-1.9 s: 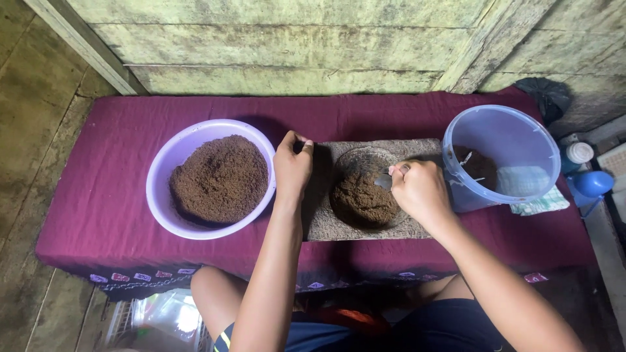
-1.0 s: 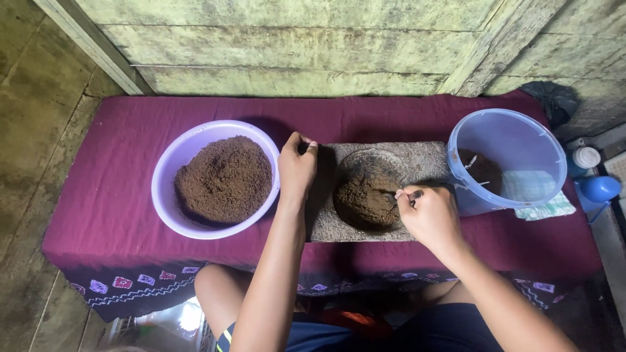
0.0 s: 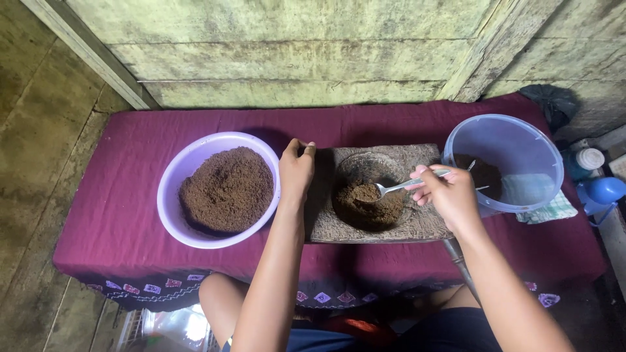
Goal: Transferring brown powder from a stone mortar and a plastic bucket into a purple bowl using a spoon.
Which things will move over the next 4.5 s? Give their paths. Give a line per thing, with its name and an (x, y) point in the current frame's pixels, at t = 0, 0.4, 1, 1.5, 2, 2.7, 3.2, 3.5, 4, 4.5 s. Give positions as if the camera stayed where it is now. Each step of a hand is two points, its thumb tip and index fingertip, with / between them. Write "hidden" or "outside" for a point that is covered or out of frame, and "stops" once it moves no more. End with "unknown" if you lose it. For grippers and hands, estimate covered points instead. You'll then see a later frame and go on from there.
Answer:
metal spoon: (401, 186) (416, 172) (459, 146) (430, 145) (325, 145) (231, 174) (336, 135) (435, 134) (400, 163) (380, 199)
left hand: (311, 146)/(312, 149) (290, 127)/(296, 124) (344, 148)/(386, 141) (344, 155)/(382, 150) (250, 162)/(288, 144) (146, 227)/(165, 204) (219, 162)/(244, 141) (292, 129)/(318, 117) (290, 140)/(281, 133) (306, 150)/(305, 151)
right hand: (420, 170)/(412, 174) (447, 154)/(434, 160) (498, 124)/(485, 137) (469, 118)/(453, 131) (349, 114)/(342, 128) (236, 170)/(231, 173) (358, 122)/(349, 127) (471, 126)/(456, 127) (414, 162)/(408, 160) (393, 198)/(385, 198)

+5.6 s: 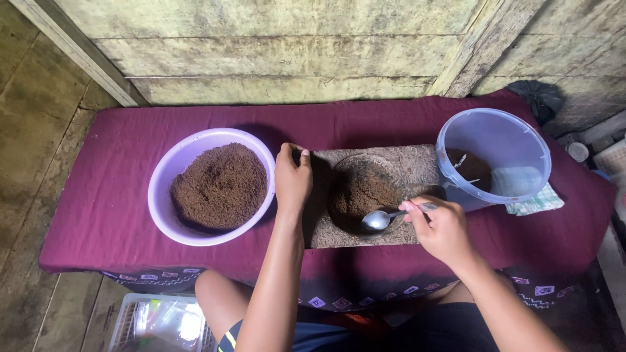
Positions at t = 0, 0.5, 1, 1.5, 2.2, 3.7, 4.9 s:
metal spoon: (393, 215) (369, 204) (384, 196) (382, 189) (372, 183) (384, 193) (372, 206)
right hand: (408, 203)/(405, 212) (382, 189)/(377, 200) (398, 179)/(395, 191) (389, 179)/(390, 195) (393, 179)/(381, 180) (398, 184)/(391, 188) (387, 206)/(378, 210)

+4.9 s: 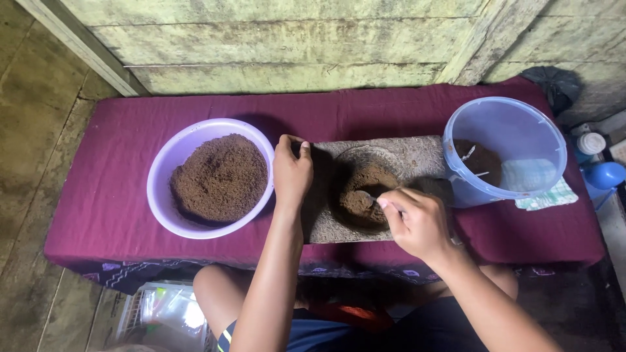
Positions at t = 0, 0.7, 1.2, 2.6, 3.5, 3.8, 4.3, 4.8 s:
metal spoon: (374, 200) (389, 169) (392, 182) (382, 175) (397, 175) (379, 172) (365, 178) (374, 186)
right hand: (389, 201)/(379, 204) (403, 172)/(394, 175) (406, 175)/(401, 183) (391, 187)/(384, 187) (402, 178)/(394, 174) (393, 177)/(383, 176) (375, 185)/(368, 182) (382, 181)/(377, 186)

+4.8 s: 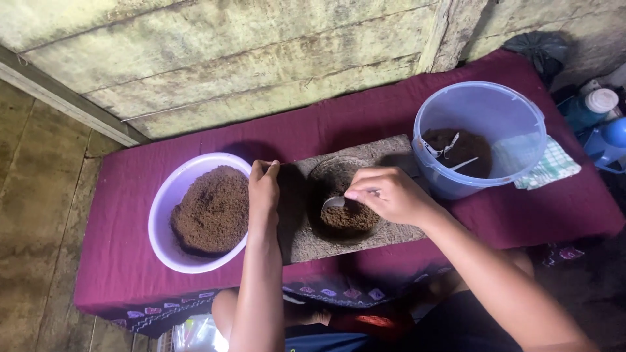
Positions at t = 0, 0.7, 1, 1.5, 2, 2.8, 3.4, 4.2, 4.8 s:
metal spoon: (344, 199) (352, 203) (356, 204) (368, 205) (354, 192) (364, 202) (348, 185) (365, 182) (372, 201)
right hand: (350, 194)/(347, 199) (354, 182)/(370, 202) (357, 181)/(372, 202) (369, 180)/(376, 198) (367, 187)/(362, 194) (366, 186)/(376, 202) (359, 191)/(353, 192) (378, 181)/(375, 188) (375, 186)/(378, 202)

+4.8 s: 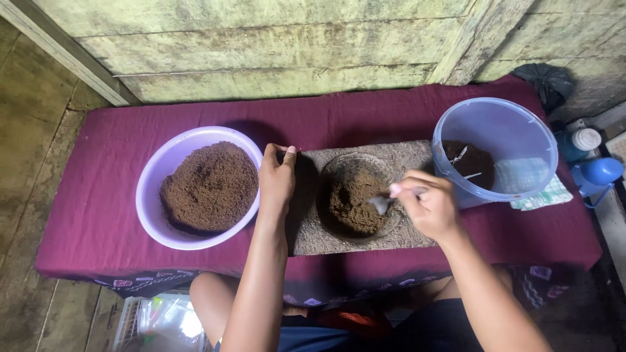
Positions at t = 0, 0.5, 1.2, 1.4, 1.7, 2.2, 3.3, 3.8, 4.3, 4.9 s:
metal spoon: (389, 199) (378, 197) (383, 176) (383, 181) (380, 196) (371, 180) (376, 183) (376, 191) (369, 185) (369, 198)
right hand: (395, 185)/(395, 201) (386, 185)/(391, 205) (394, 188)/(385, 182) (383, 188)/(378, 185) (391, 195)/(390, 203) (381, 190)/(377, 191) (388, 191)/(386, 193) (389, 191)/(390, 199) (380, 188)/(374, 189) (381, 199)/(374, 201)

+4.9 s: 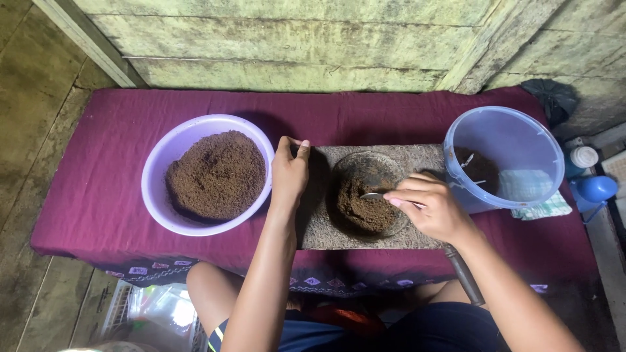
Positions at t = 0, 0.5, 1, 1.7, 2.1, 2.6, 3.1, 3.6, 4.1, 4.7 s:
metal spoon: (380, 197) (385, 182) (375, 182) (383, 179) (384, 178) (385, 177) (381, 176) (382, 179) stops
right hand: (392, 198)/(385, 200) (399, 187)/(390, 188) (389, 191)/(380, 192) (391, 173)/(385, 175) (392, 172)/(389, 173) (392, 171)/(390, 173) (392, 180)/(382, 176) (389, 173)/(383, 175) (394, 171)/(389, 172) (396, 172)/(391, 174)

